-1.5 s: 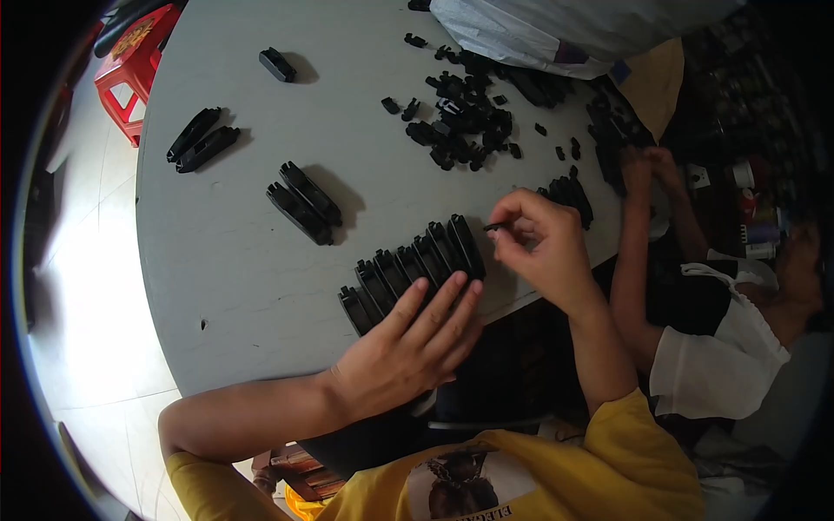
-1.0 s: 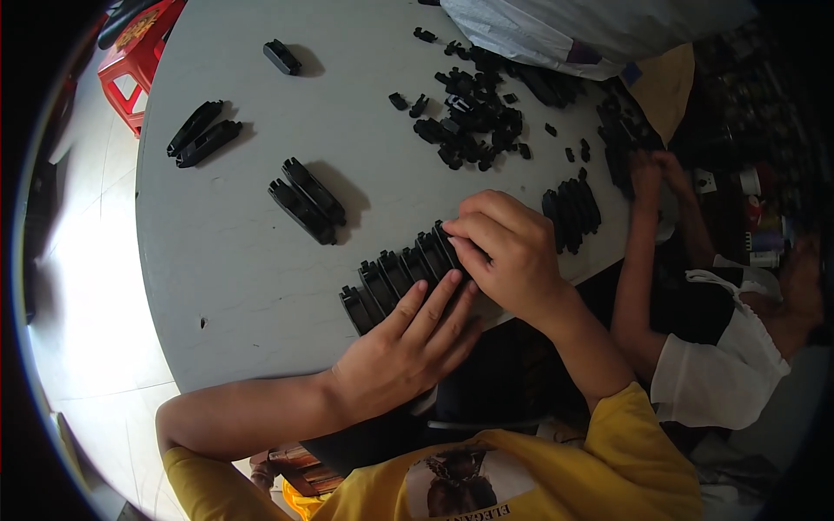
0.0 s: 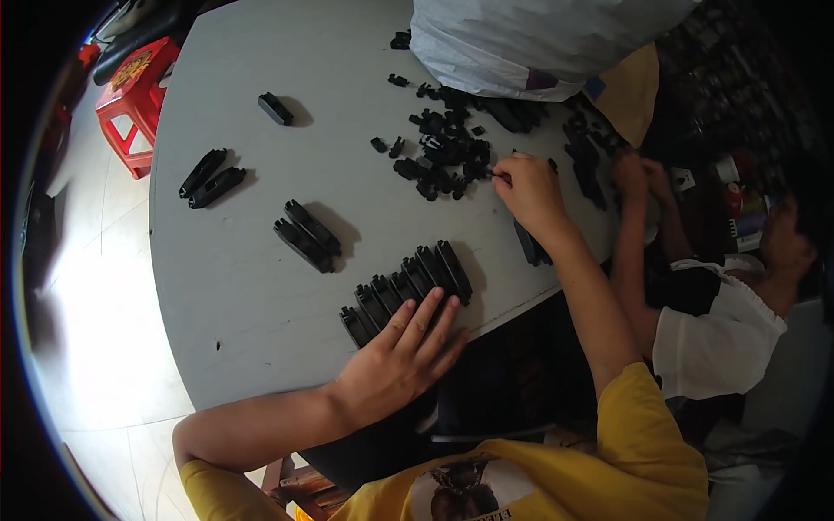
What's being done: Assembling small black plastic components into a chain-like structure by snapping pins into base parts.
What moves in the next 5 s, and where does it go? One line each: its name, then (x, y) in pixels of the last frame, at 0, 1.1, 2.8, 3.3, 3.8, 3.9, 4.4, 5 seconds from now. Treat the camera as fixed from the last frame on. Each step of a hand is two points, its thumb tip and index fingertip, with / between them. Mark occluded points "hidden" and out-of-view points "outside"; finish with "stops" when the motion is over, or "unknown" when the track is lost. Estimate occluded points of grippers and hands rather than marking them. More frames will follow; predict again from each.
small black plastic pin: (495, 175) (487, 192) (421, 258) hidden hidden hidden hidden hidden
small black plastic pin: hidden hidden hidden (522, 158) (486, 186) (486, 188) (438, 252) (419, 258)
right hand: (495, 178)/(498, 167) (483, 201)/(482, 189) (452, 265)/(429, 260) (522, 168)/(524, 155) (484, 193)/(487, 180) (484, 192)/(485, 181) (445, 238)/(430, 245) (435, 270)/(418, 261)

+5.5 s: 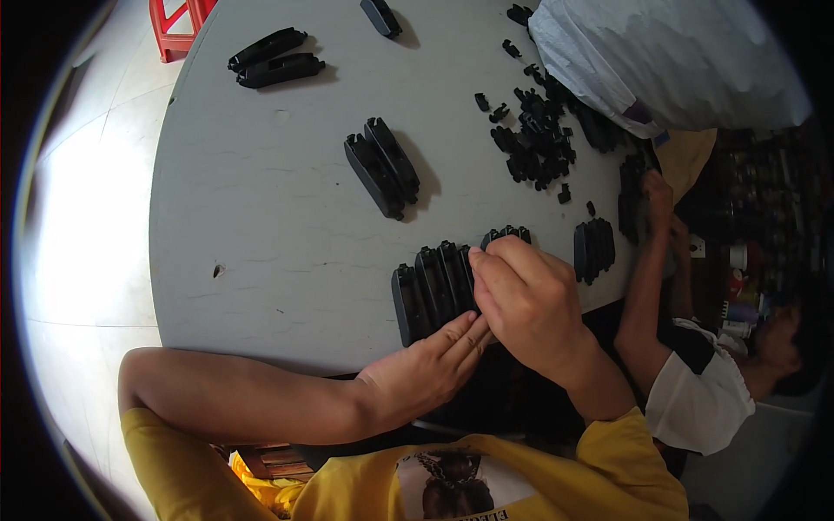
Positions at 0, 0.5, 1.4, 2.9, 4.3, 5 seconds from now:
small black plastic pin: hidden hidden hidden hidden (593, 208) (566, 190)
left hand: (447, 377)/(482, 341) (442, 367)/(474, 336) (443, 374)/(471, 338) (443, 369)/(476, 328) (439, 363)/(468, 330) (442, 366)/(468, 331)
right hand: (485, 269)/(482, 260) (578, 202)/(573, 190) (549, 225)/(547, 206) (562, 222)/(557, 202) (585, 201)/(584, 187) (567, 192)/(571, 183)

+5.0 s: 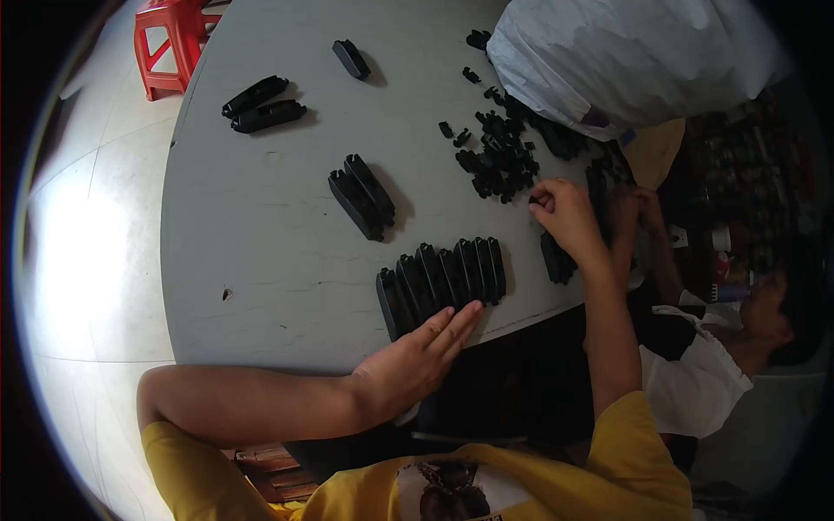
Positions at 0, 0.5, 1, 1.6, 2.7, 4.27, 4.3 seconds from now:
white plastic rod: hidden hidden hidden hidden (435, 425) (426, 267) (431, 279)
pair of black plastic bases: (361, 197) (361, 197) (361, 197) (361, 197) (360, 302) (383, 277) (383, 277)
left hand: (430, 368)/(452, 335) (427, 375)/(453, 339) (421, 376)/(442, 345) (417, 358)/(443, 334) (373, 360)/(378, 275) (401, 345)/(401, 310) (406, 347)/(406, 312)
right hand: (535, 201)/(538, 192) (435, 274)/(415, 253) (410, 283)/(399, 269) (411, 303)/(397, 288) (469, 443)/(476, 432) (479, 361)/(470, 300) (480, 369)/(472, 306)

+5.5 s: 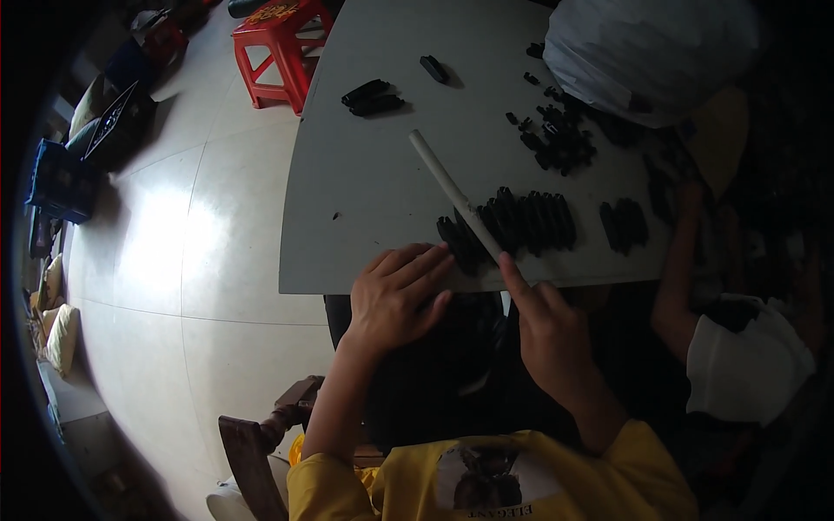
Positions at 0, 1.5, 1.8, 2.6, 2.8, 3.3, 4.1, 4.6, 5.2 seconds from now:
white plastic rod: (461, 202) (506, 178) (508, 185) (565, 159) (535, 188) (557, 179) (576, 242) (555, 315) (650, 278)
left hand: (442, 287)/(451, 257) (479, 274)/(487, 233) (478, 274)/(490, 234) (499, 270)/(512, 226) (498, 270)/(512, 226) (498, 271)/(510, 229) (504, 251)/(511, 197) (414, 244)/(429, 190) (615, 245)/(633, 217)
right hand: (524, 304)/(502, 257) (552, 284)/(536, 234) (552, 275)/(537, 225) (582, 272)/(591, 220) (569, 279)/(559, 227) (584, 276)/(582, 225) (606, 303)/(608, 268) (591, 361)/(587, 335) (636, 344)/(645, 321)

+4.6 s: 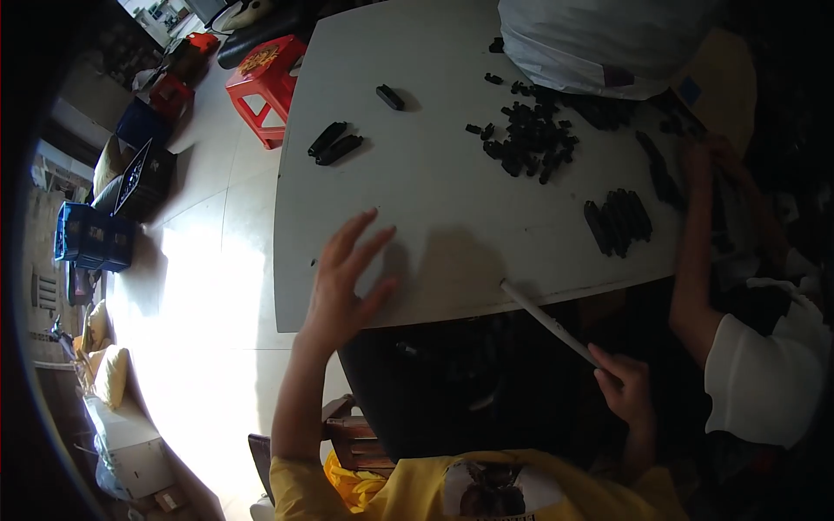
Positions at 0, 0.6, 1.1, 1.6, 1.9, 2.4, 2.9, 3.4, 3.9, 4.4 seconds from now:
white plastic rod: (555, 328) (661, 277) (603, 272) (510, 169) (497, 180) (482, 173) (472, 167) (444, 182) (535, 224) (531, 333)
small batch of black plastic bases: (618, 221) (629, 221) (487, 234) (479, 241) (479, 241) (479, 241) (479, 241) (479, 241) (479, 241) hidden
left hand: (389, 280)/(391, 228) (612, 246)/(630, 211) (506, 272)/(537, 244) (471, 291)/(484, 246) (476, 293)/(487, 249) (468, 291)/(475, 255) (452, 289)/(449, 275) (450, 293)/(447, 284) (447, 283)/(449, 269) (451, 348)/(460, 312)
right hand: (597, 374)/(591, 348) (647, 353)/(658, 326) (610, 344)/(618, 310) (552, 295)/(540, 246) (555, 289)/(541, 234) (544, 291)/(529, 237) (538, 299)/(518, 244) (523, 314)/(494, 266) (577, 305)/(569, 262) (572, 369)/(573, 349)

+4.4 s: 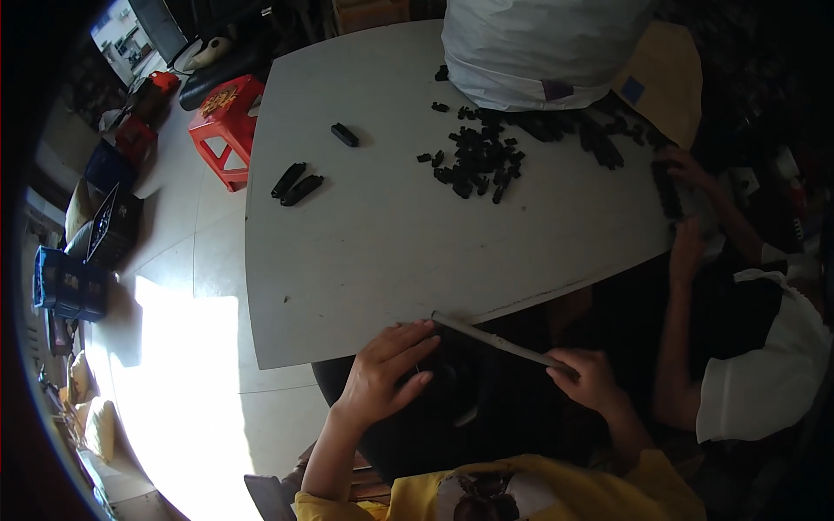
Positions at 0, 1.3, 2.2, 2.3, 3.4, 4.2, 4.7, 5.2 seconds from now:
white plastic rod: (503, 344) (496, 437) (547, 356) (543, 315) (663, 174) (484, 231) (505, 178) (497, 171)
long row of black plastic bases: (667, 191) (607, 223) (470, 260) (443, 268) stops
left hand: (426, 367)/(430, 332) (570, 230)/(579, 206) (509, 282)/(530, 247) (486, 287)/(507, 251) (422, 305)/(416, 261) (439, 307)/(439, 261) (441, 306)/(440, 261) unknown
right hand: (548, 372)/(546, 353) (522, 424)/(536, 424) (567, 410)/(563, 413) (569, 383)/(555, 378) (597, 300)/(608, 237) (538, 312)/(528, 270) (544, 301)/(547, 247) (536, 303)/(535, 248)

